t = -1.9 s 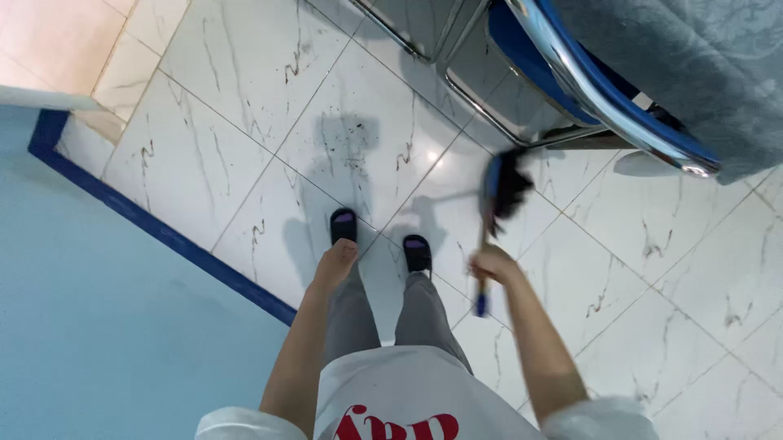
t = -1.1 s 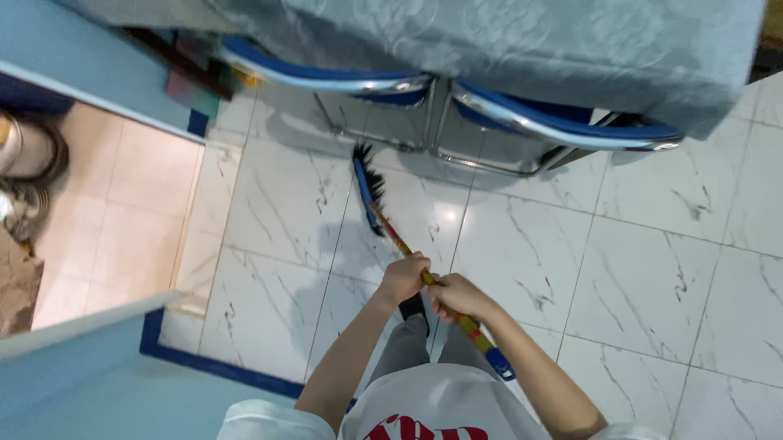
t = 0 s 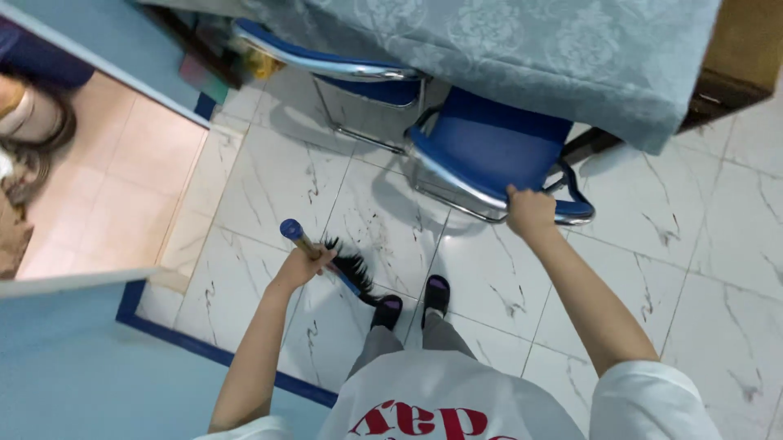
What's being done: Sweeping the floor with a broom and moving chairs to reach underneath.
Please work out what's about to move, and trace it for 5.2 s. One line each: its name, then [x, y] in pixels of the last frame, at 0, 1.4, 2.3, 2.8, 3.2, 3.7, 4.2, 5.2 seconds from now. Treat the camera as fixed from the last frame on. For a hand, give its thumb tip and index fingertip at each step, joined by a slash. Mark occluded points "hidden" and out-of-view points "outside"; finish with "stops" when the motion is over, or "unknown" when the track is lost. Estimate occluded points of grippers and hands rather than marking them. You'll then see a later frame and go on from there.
broom with black bristles and red-yellow handle: [328, 262] [485, 315] [466, 264] [497, 201] [506, 194] [515, 187] [525, 200] hidden
blue folding chair with chrome frame: [495, 147] [586, 327] [605, 307] stops
left hand: [336, 249]/[330, 262] [493, 322]/[476, 324] [471, 296]/[471, 289] [411, 260]/[414, 249] [416, 235]/[417, 228] [418, 259]/[419, 253] [406, 260]/[405, 255] [409, 259]/[408, 255]
right hand: [518, 205]/[514, 191] outside [473, 331]/[466, 323] [493, 239]/[494, 233] unknown

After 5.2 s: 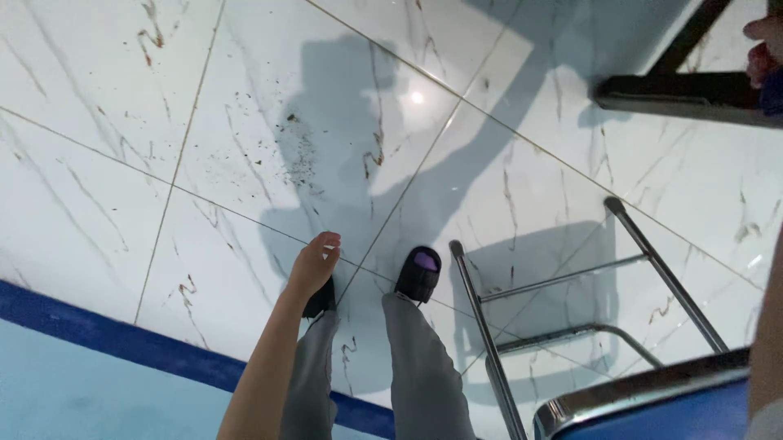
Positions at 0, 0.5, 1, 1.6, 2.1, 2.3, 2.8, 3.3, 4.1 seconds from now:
broom with black bristles and red-yellow handle: hidden hidden [677, 57] [630, 226] [637, 99] [560, 150] [559, 383] outside [605, 346]
left hand: [337, 250]/[337, 237] [338, 264]/[341, 251] [333, 265]/[334, 257] [327, 278]/[328, 265] [304, 286]/[304, 274] [299, 295]/[299, 281] [312, 291]/[313, 275] [352, 320]/[348, 301] [359, 326]/[359, 308]

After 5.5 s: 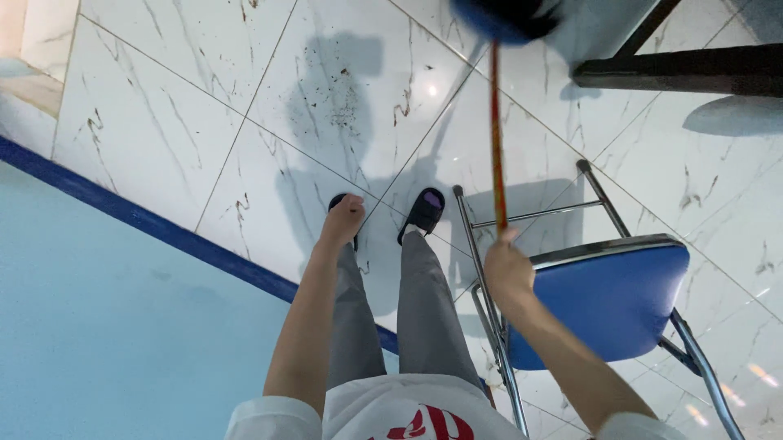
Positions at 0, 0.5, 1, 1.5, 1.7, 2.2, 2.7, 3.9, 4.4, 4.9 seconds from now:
broom with black bristles and red-yellow handle: [497, 134] [521, 226] [472, 171] [339, 142] [336, 170] [475, 239] [314, 130] [294, 162] [145, 141] [336, 221]
left hand: [361, 207]/[360, 199] [325, 223]/[326, 215] [303, 245]/[302, 238] [299, 233]/[302, 227] [281, 234]/[286, 226] [254, 252]/[253, 240] [284, 246]/[285, 238] [251, 251]/[253, 246] [154, 246]/[157, 235] [160, 250]/[168, 242]
right hand: [498, 253]/[519, 232] [574, 378]/[594, 331] [440, 245]/[447, 245] [350, 220]/[358, 221] [373, 269]/[385, 270] [462, 316]/[478, 325] [323, 207]/[334, 192] [290, 225]/[301, 221] [199, 261]/[207, 222] [325, 267]/[324, 277]

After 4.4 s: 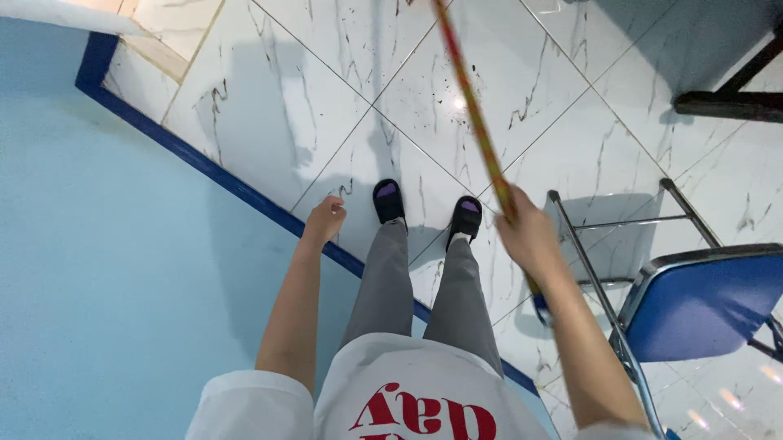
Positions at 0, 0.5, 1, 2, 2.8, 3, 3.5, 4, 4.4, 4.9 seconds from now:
broom with black bristles and red-yellow handle: [471, 104] [543, 200] [378, 87] [388, 164] [498, 235] [422, 212] [413, 109] [602, 125] outside [446, 6]
left hand: [344, 211]/[340, 201] [349, 216]/[349, 209] [359, 211]/[359, 205] [352, 225]/[351, 217] [334, 223]/[333, 216] [333, 229]/[332, 221] [351, 198]/[350, 190] [386, 162]/[381, 153] [538, 61]/[545, 0] [501, 41]/[483, 44]
right hand: [499, 216]/[507, 182] [524, 242]/[521, 251] [397, 159]/[399, 146] [381, 242]/[383, 237] [483, 285]/[486, 298] [394, 270]/[400, 280] [460, 225]/[460, 192] [580, 187]/[580, 200] [550, 58]/[551, 56] outside

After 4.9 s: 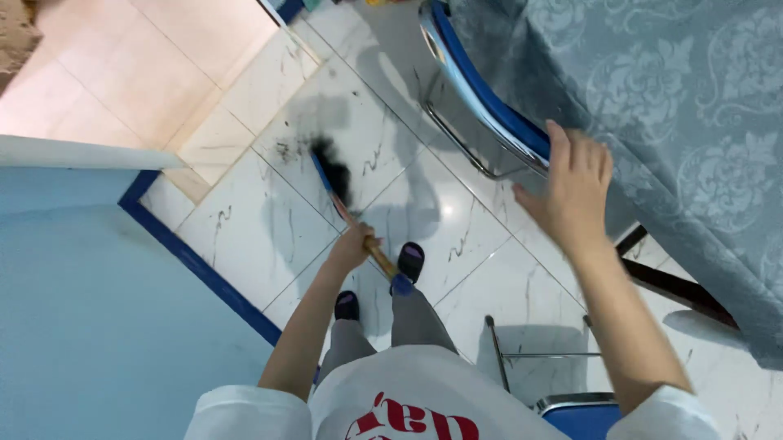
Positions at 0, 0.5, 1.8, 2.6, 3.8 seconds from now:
broom with black bristles and red-yellow handle: [346, 216] [328, 256] [308, 298] [348, 353] outside
blue folding chair with chrome frame: [489, 104] [493, 130] [474, 341] [471, 412] [466, 366]
left hand: [380, 238]/[371, 237] [340, 261]/[334, 269] [319, 299]/[306, 303] [355, 380]/[344, 373] outside
right hand: [519, 180]/[545, 125] [527, 189]/[521, 151] outside outside outside

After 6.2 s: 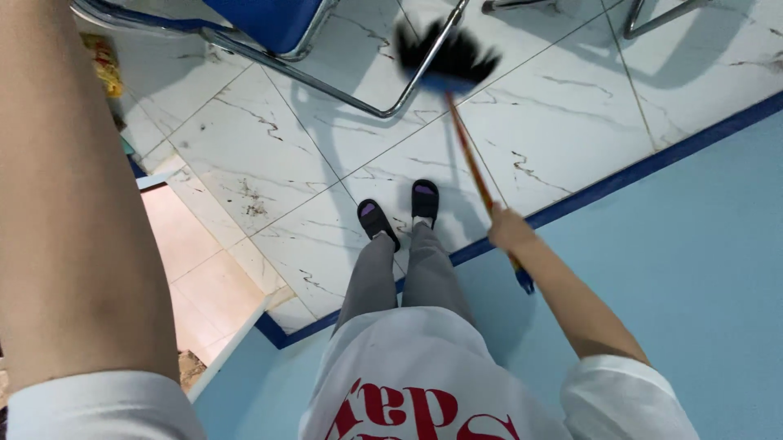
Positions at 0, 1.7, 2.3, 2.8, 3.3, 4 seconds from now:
broom with black bristles and red-yellow handle: [471, 159] [600, 191] [391, 243] [385, 196] [266, 191] outside
right hand: [496, 229]/[500, 204] [577, 244]/[585, 256] [406, 287]/[409, 280] [417, 274]/[424, 257] [307, 236]/[311, 227] [248, 54]/[263, 44]

